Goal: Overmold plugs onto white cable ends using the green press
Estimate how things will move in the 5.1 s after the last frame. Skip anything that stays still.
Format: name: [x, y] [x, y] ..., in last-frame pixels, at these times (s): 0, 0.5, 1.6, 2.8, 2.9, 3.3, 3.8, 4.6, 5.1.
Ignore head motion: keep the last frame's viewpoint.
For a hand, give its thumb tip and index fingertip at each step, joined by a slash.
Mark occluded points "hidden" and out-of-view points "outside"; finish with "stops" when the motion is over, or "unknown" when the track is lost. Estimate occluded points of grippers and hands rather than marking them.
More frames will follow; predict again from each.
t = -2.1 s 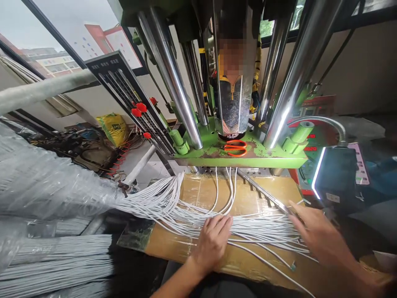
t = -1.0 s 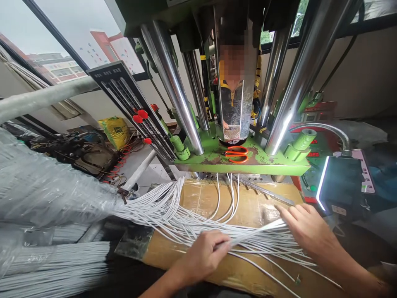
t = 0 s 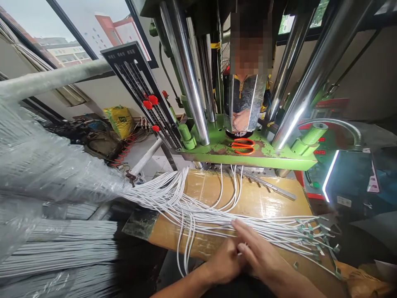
long metal plug-holder bar: [270, 185] [270, 185] [270, 185] [255, 211] stops
small bunch of white cables: [238, 252] [233, 247] [235, 233] [248, 248] [248, 247] [246, 243] [238, 235] [233, 237] [228, 233]
left hand: [256, 255]/[260, 258] [242, 221]/[250, 219] [248, 229]/[246, 234] [255, 248]/[262, 247] [256, 248]/[262, 247] [256, 242]/[261, 244] [256, 231]/[254, 232] [248, 225]/[254, 224] [240, 210]/[240, 207]
right hand: [248, 239]/[237, 219] [239, 250]/[235, 245] [260, 221]/[251, 217] [262, 233]/[260, 216] [261, 234]/[260, 216] [259, 237]/[259, 216] [254, 236]/[257, 216] [256, 236]/[259, 216] [258, 238]/[260, 217]

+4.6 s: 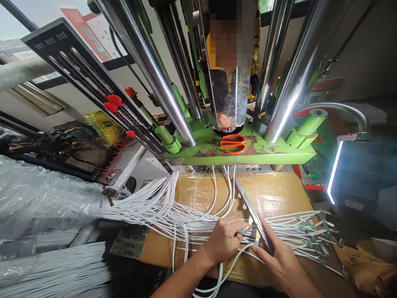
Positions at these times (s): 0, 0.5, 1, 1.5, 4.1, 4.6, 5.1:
long metal plug-holder bar: [253, 214] [254, 214] [254, 213] [259, 211] [259, 206] stops
long metal plug-holder bar: hidden hidden hidden hidden hidden [240, 157] [248, 181]
small bunch of white cables: [227, 189] [227, 189] [227, 189] [227, 189] [222, 171] [211, 168] [221, 191]
small bunch of white cables: [231, 247] [225, 243] [225, 244] [229, 233] [234, 211] stops
left hand: [246, 232]/[252, 229] [236, 216]/[237, 211] [237, 216]/[250, 215] [227, 203]/[232, 199] [223, 164]/[226, 169] [212, 160]/[217, 164] [224, 188]/[230, 194]
right hand: [255, 243]/[258, 217] [258, 243]/[259, 217] [258, 243]/[258, 217] [267, 243]/[265, 215] [246, 148]/[248, 147] [240, 154]/[241, 151] [269, 196]/[272, 206]

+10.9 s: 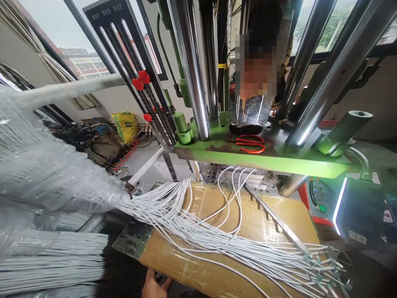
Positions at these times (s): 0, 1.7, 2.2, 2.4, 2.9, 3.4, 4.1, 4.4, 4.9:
long metal plug-holder bar: [277, 219] [272, 214] [270, 208] [274, 211] [274, 211] [274, 211] [274, 211] [270, 207] [261, 234]
small bunch of white cables: hidden hidden [250, 243] [251, 237] [257, 294] outside [244, 282] [238, 266] [252, 284]
left hand: [168, 272]/[162, 263] [239, 268]/[248, 250] [247, 244]/[246, 245] [249, 237]/[246, 242] outside outside [260, 283]/[259, 297] [253, 271]/[251, 265] [259, 288]/[272, 285]

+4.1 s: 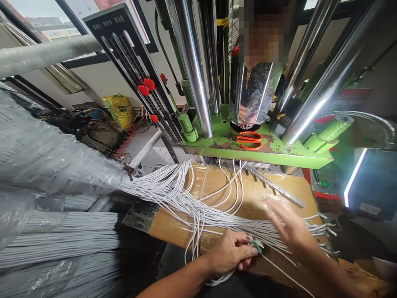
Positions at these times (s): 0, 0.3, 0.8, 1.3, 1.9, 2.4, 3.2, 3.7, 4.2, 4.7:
long metal plug-holder bar: [275, 187] [272, 184] [261, 208] [260, 209] [260, 209] [260, 209] [262, 211] stops
small bunch of white cables: [245, 248] [239, 236] [252, 249] [255, 246] [255, 247] [254, 246] [245, 239] stops
left hand: [260, 249]/[258, 259] [253, 239]/[252, 234] [259, 252]/[270, 250] [262, 248]/[272, 244] [262, 250]/[273, 244] [261, 249]/[273, 244] [254, 224]/[256, 229] [254, 229]/[266, 229] [252, 228]/[263, 228] [252, 227]/[264, 226]
right hand: [269, 216]/[260, 201] [285, 195]/[282, 191] [270, 235]/[267, 216] [270, 233]/[265, 215] [269, 234]/[266, 216] [270, 233]/[267, 216] [263, 237]/[266, 216] stops

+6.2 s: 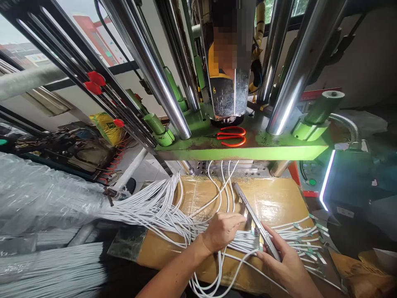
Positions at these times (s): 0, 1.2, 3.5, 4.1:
long metal plug-holder bar: [255, 219] [255, 221] [253, 205] [253, 205]
small bunch of white cables: [225, 185] [225, 185] [220, 174] [208, 170]
small bunch of white cables: [226, 251] [228, 239] [241, 217] [241, 217]
left hand: [239, 224]/[249, 222] [238, 211]/[243, 210] [226, 167]/[229, 174] [210, 162]/[219, 167]

